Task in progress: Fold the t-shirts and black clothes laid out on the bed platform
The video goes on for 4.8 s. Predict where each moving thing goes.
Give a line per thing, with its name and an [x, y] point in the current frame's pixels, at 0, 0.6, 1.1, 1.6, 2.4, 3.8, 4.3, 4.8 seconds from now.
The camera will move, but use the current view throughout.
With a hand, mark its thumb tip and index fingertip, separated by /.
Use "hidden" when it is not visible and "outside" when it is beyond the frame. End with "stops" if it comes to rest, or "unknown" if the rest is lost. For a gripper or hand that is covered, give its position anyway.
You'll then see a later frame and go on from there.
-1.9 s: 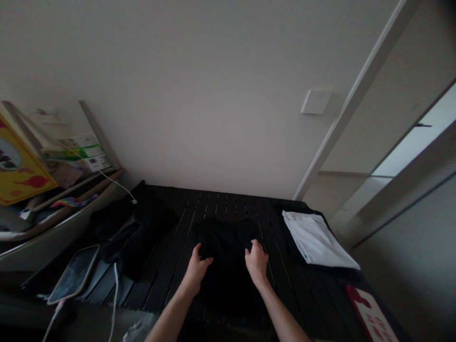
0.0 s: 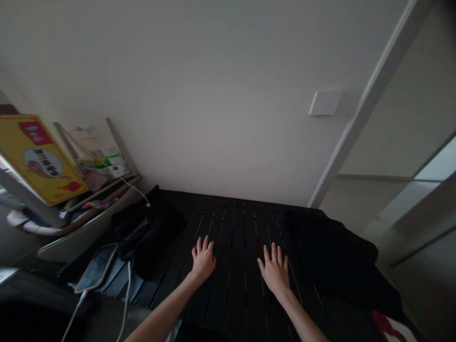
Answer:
black t-shirt with small logo: [153, 233] [155, 240] [205, 266] [218, 255] [240, 245] [218, 266] [225, 254] [222, 234]
left hand: [210, 258]/[214, 243] [162, 235]/[168, 225] [214, 234]/[220, 229] unknown
right hand: [260, 261]/[265, 248] [251, 264]/[260, 251] [260, 260]/[270, 247] [245, 269]/[251, 245] [276, 233]/[273, 220] [262, 257]/[263, 255] [282, 244]/[279, 243] [244, 215]/[247, 204]

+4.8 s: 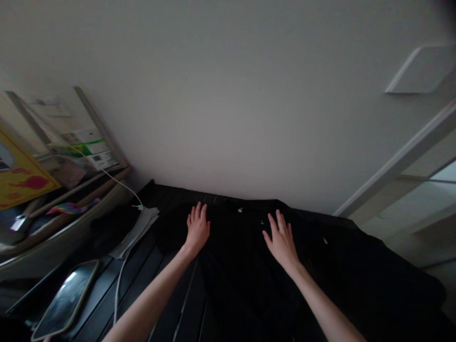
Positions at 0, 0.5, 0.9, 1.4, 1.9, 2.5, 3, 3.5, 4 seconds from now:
black t-shirt with small logo: [242, 266] [247, 278] [246, 306] [249, 299] [242, 260] [237, 258] [231, 261] [240, 256] [234, 261]
left hand: [206, 221]/[205, 205] [226, 286]/[229, 259] [172, 320]/[201, 291] [232, 261]/[238, 254] [222, 217]/[218, 205] [199, 215]/[196, 205] [177, 228]/[171, 217] [190, 212]/[186, 203] [197, 240]/[197, 225]
right hand: [266, 229]/[269, 214] [262, 302]/[271, 275] outside [289, 272]/[282, 257] [261, 223]/[265, 213] [289, 236]/[294, 227] [303, 223]/[305, 226] [322, 211]/[323, 208] [268, 257]/[270, 239]

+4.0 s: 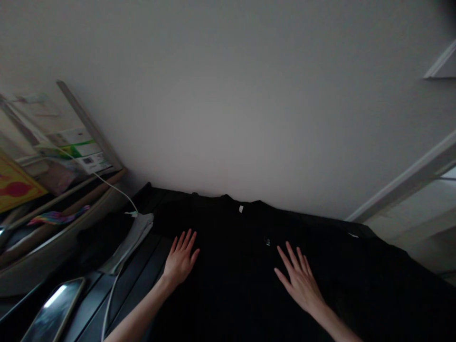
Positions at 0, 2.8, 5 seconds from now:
black t-shirt with small logo: [239, 276] [277, 312] outside
left hand: [198, 252]/[197, 234] [228, 278]/[237, 256] outside
right hand: [278, 273]/[280, 251] outside/[248, 327] unknown

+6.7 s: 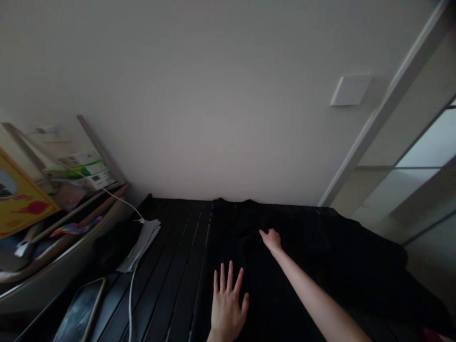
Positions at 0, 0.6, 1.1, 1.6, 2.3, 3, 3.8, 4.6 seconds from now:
black t-shirt with small logo: [260, 271] [263, 269] [238, 262] [235, 280] [238, 327] outside outside outside
left hand: [243, 294]/[243, 270] [244, 293]/[243, 267] [244, 297]/[241, 267] [234, 290]/[232, 263] [222, 281]/[223, 265] outside outside outside/[209, 323]
right hand: [262, 230]/[268, 230] [309, 232]/[314, 233] [233, 199]/[234, 199] [235, 252]/[235, 247] outside outside outside [301, 325]/[290, 308]

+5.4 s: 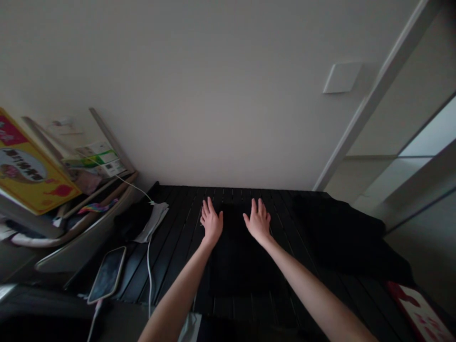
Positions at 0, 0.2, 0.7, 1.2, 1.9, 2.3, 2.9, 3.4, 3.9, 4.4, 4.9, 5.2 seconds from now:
black t-shirt with small logo: [239, 249] [237, 249] [238, 246] [259, 257] [345, 226] [344, 232] stops
black SUNDAY FUNDAY t-shirt: [132, 219] [132, 219] [132, 219] [132, 219] [132, 219] [132, 219] [132, 219] [138, 219] [247, 212] [250, 253] [243, 259] [255, 286]
left hand: [220, 212]/[210, 199] [229, 232]/[227, 220] [220, 238]/[210, 230] [246, 242]/[238, 227] [318, 218]/[291, 204] [242, 240]/[239, 226] [152, 233]/[146, 227] [146, 232]/[149, 231] [211, 202]/[209, 203] [238, 268]/[235, 249] [220, 276]/[227, 271] [205, 284]/[215, 281]
right hand: [247, 214]/[253, 201] [242, 233]/[245, 221] [258, 235]/[263, 227] [281, 237]/[279, 227] [372, 207]/[392, 195] [274, 246]/[277, 233] [265, 252]/[269, 236] [265, 252]/[269, 237] [269, 251]/[272, 240] [283, 251]/[279, 244] [275, 280]/[262, 276] [308, 298]/[293, 294]

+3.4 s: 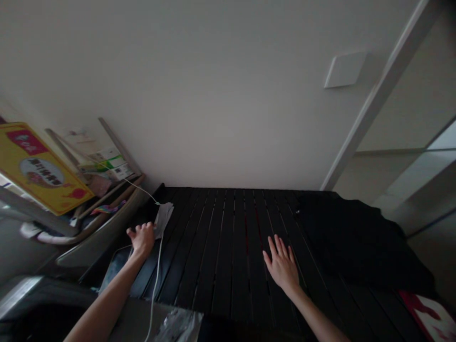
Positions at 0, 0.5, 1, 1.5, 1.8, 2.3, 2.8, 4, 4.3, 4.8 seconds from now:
black SUNDAY FUNDAY t-shirt: [142, 219] [243, 214] [248, 254] [240, 260] [247, 287] [244, 247] [243, 246] [246, 256] [256, 255] [255, 255]
left hand: [149, 231]/[152, 230] [206, 204]/[204, 204] [235, 268]/[233, 249] [217, 275]/[224, 271] [199, 283]/[210, 280] [219, 208]/[220, 193] [226, 264]/[227, 241] [217, 218]/[215, 209] [245, 225]/[240, 210] [246, 259]/[246, 238]
right hand: [265, 253]/[270, 238] [268, 252]/[273, 241] [281, 253]/[279, 245] [273, 282]/[260, 277] [300, 301]/[286, 297] [277, 212]/[281, 202] [259, 270]/[257, 246] [215, 320]/[224, 276] [233, 333]/[244, 290] [276, 242]/[286, 233]

